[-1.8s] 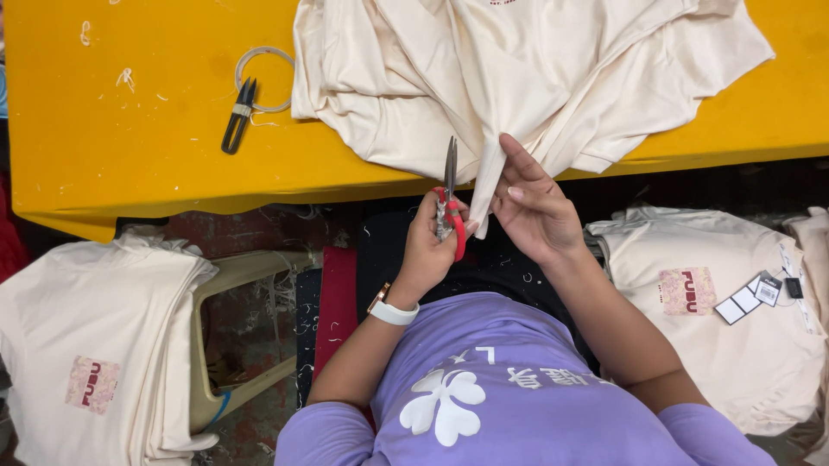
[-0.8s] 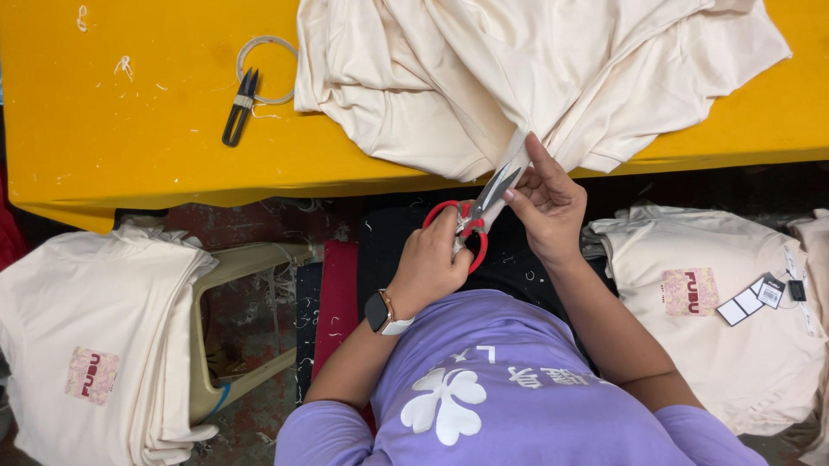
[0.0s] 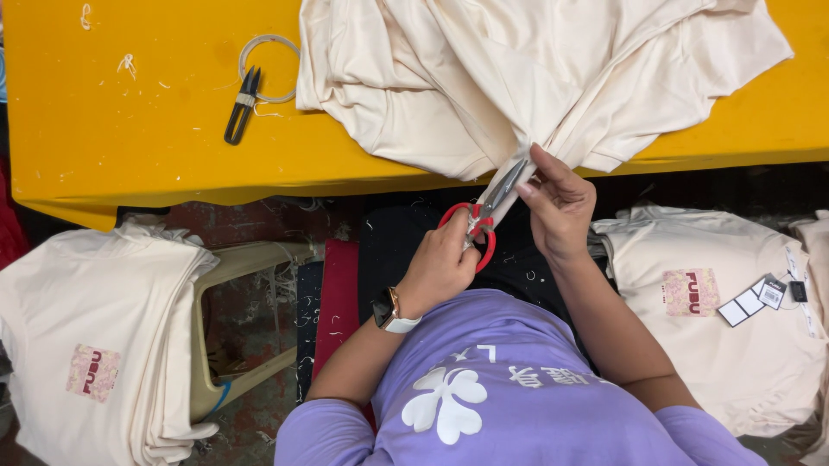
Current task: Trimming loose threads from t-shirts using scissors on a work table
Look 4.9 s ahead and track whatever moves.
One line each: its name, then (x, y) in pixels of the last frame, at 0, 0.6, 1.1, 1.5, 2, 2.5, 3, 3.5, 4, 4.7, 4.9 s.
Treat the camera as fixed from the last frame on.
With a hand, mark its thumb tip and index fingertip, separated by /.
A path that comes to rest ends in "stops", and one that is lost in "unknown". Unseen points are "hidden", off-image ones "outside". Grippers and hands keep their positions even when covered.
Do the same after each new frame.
red-handled scissors: (483, 214) (485, 213) (478, 212) (483, 211) (486, 210) (489, 211) (477, 205) (470, 190) (465, 211) (472, 215) (477, 211)
left hand: (468, 250)/(472, 228) (471, 250)/(476, 231) (470, 250)/(470, 217) (471, 249)/(473, 218) (475, 248)/(476, 221) (478, 249)/(477, 223) (476, 238)/(478, 206) (496, 212)/(477, 187) (461, 243)/(456, 218) (461, 250)/(462, 228) (467, 248)/(467, 222)
right hand: (516, 189)/(540, 146) (518, 188)/(540, 147) (520, 186)/(543, 139) (516, 189)/(548, 139) (514, 191)/(544, 141) (516, 191)/(544, 141) (508, 196)/(537, 141) (506, 184)/(510, 139) (501, 185)/(523, 133) (511, 186)/(533, 141) (505, 192)/(532, 140)

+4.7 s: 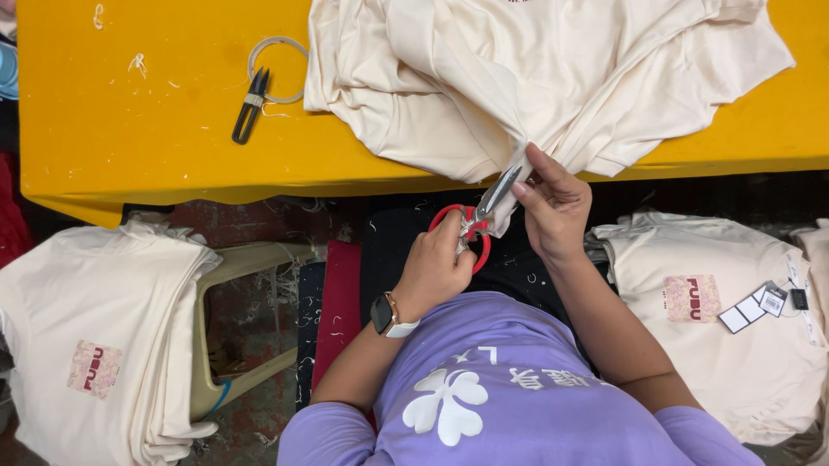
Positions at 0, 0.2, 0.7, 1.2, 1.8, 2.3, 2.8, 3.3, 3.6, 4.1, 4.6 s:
red-handled scissors: (475, 217) (480, 213) (481, 215) (479, 219) (483, 218) (488, 215) (492, 213) (490, 213) (493, 210) (495, 209) (475, 222)
left hand: (464, 253)/(465, 230) (470, 250)/(470, 225) (470, 251)/(470, 227) (465, 254)/(468, 229) (468, 252)/(471, 227) (472, 252)/(479, 231) (479, 250)/(480, 226) (476, 250)/(477, 227) (478, 247)/(481, 225) (483, 244)/(488, 228) (466, 255)/(471, 239)

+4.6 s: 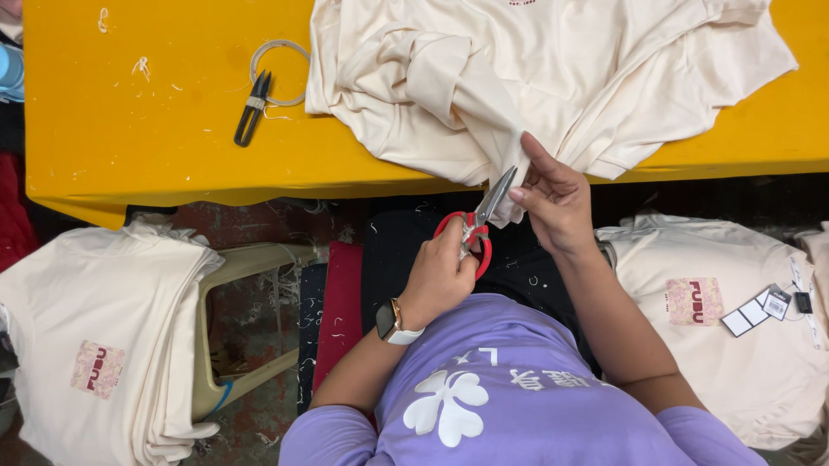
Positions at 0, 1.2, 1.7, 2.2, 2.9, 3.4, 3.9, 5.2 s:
red-handled scissors: (475, 224) (438, 196) (433, 221) (435, 199) (459, 219) (484, 215) (508, 214) (514, 214)
left hand: (465, 257)/(470, 241) (472, 214)/(458, 199) (459, 244)/(447, 231) (459, 232)/(455, 211) (463, 242)/(462, 220) (493, 244)/(482, 214) (494, 248)/(497, 219) (497, 250)/(503, 221)
right hand: (510, 194)/(528, 140) (525, 159)/(511, 92) (491, 122)/(481, 67) (657, 116)/(711, 36) (555, 143)/(579, 90) (550, 179)/(594, 131) (556, 187)/(606, 134) (562, 187)/(596, 144)

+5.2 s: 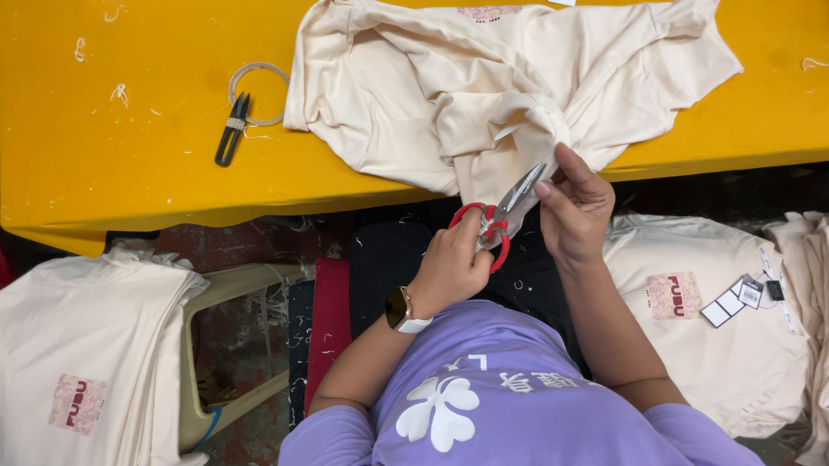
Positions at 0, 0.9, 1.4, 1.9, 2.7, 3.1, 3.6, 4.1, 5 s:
red-handled scissors: (495, 217) (502, 212) (503, 211) (482, 204) (489, 205) (485, 201) (490, 201) (458, 170) (263, 130)
left hand: (481, 253)/(485, 225) (489, 249)/(492, 217) (490, 247)/(499, 222) (476, 234)/(479, 201) (481, 243)/(485, 214) (473, 238)/(472, 209) (474, 237)/(476, 207) (475, 200)/(473, 163) (291, 143)/(278, 119)
right hand: (538, 189)/(567, 146) (532, 190)/(566, 139) (525, 194)/(565, 134) (520, 198)/(563, 134) (517, 200)/(560, 141) (512, 204)/(550, 152) (511, 203)/(544, 155) (508, 200)/(539, 147) (566, 206)/(557, 203)

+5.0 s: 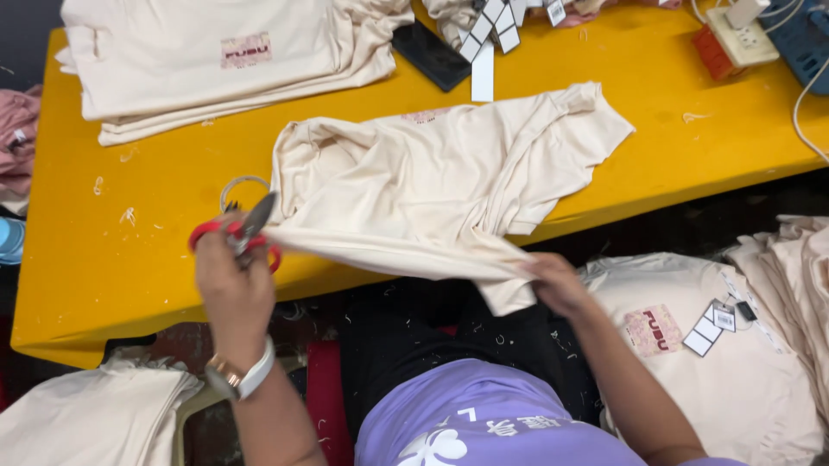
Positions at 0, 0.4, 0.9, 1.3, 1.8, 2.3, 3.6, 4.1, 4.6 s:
red-handled scissors: (242, 234) (314, 185) (391, 268) (352, 246) (377, 266) (394, 268) (438, 292) (445, 287) (447, 292)
cream t-shirt: (434, 184) (460, 157) (454, 175) (452, 168) (457, 166) (454, 168) (459, 172) stops
left hand: (267, 241)/(254, 224) (368, 213)/(349, 189) (419, 291)/(413, 272) (395, 267)/(380, 242) (410, 279)/(399, 257) (424, 284)/(416, 256) (436, 316)/(432, 296) (440, 315)/(437, 296) (442, 319)/(439, 299)
right hand: (525, 262)/(518, 260) (627, 66)/(618, 56) (463, 243)/(469, 231) (565, 154)/(563, 120) (489, 208)/(494, 190) (473, 100)/(472, 106) (471, 264)/(487, 215) (467, 262)/(483, 218) (472, 259)/(482, 224)

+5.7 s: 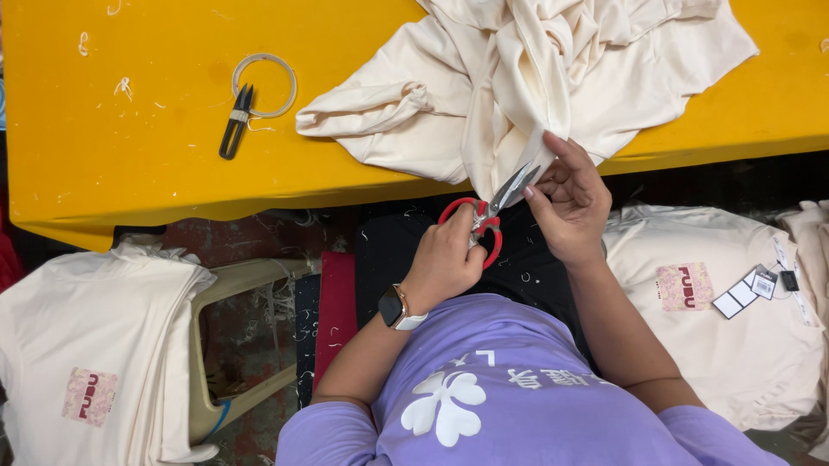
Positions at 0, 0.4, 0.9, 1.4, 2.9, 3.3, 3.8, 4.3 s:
right hand: (524, 187)/(554, 136) (519, 192)/(551, 137) (534, 184)/(552, 151) (531, 190)/(556, 152) (538, 189)/(562, 149) stops

